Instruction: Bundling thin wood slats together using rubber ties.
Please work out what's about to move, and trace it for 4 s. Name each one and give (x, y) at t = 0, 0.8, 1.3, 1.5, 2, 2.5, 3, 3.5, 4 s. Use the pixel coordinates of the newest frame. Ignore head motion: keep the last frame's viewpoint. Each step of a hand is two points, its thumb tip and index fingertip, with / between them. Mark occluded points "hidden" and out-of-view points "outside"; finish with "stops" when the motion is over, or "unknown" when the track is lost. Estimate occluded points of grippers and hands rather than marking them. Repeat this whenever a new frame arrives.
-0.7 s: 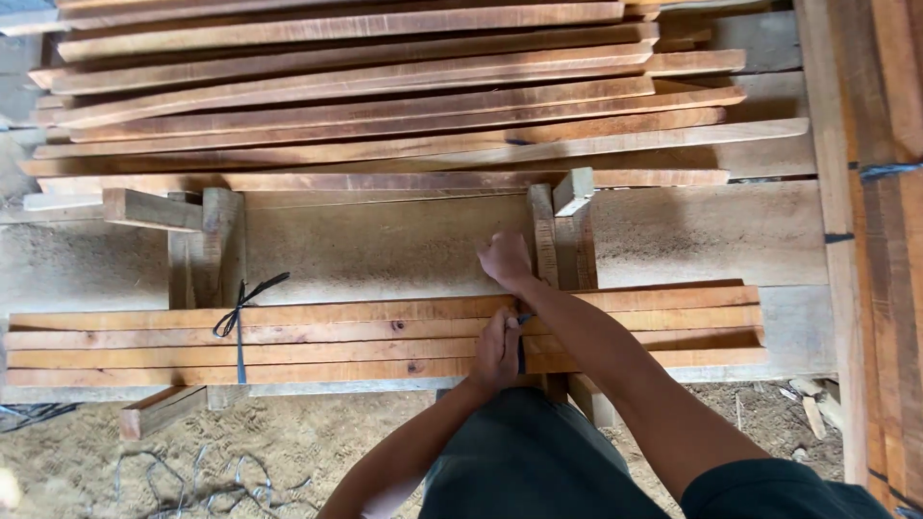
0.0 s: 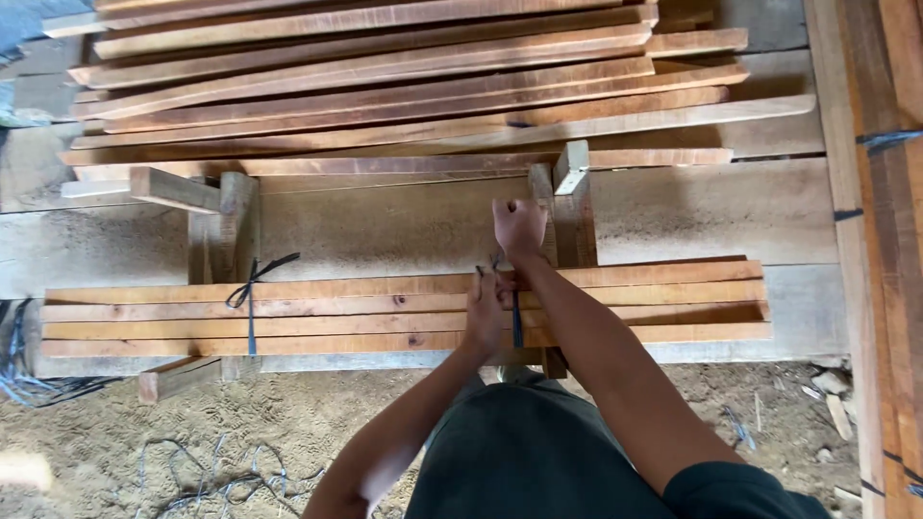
left hand: (492, 270)/(505, 292) (502, 273)/(512, 292) (503, 282)/(513, 302) (505, 285)/(514, 301) (502, 278)/(508, 299) (508, 285)/(515, 304) (508, 276)/(514, 295) (495, 274)/(505, 295) (511, 275)/(514, 287)
right hand: (507, 202)/(516, 225) (485, 222)/(496, 237) (503, 211)/(513, 234) (486, 220)/(502, 239) (480, 228)/(492, 238) (492, 212)/(510, 233) (479, 225)/(491, 237) (489, 217)/(500, 237) (481, 225)/(489, 241)

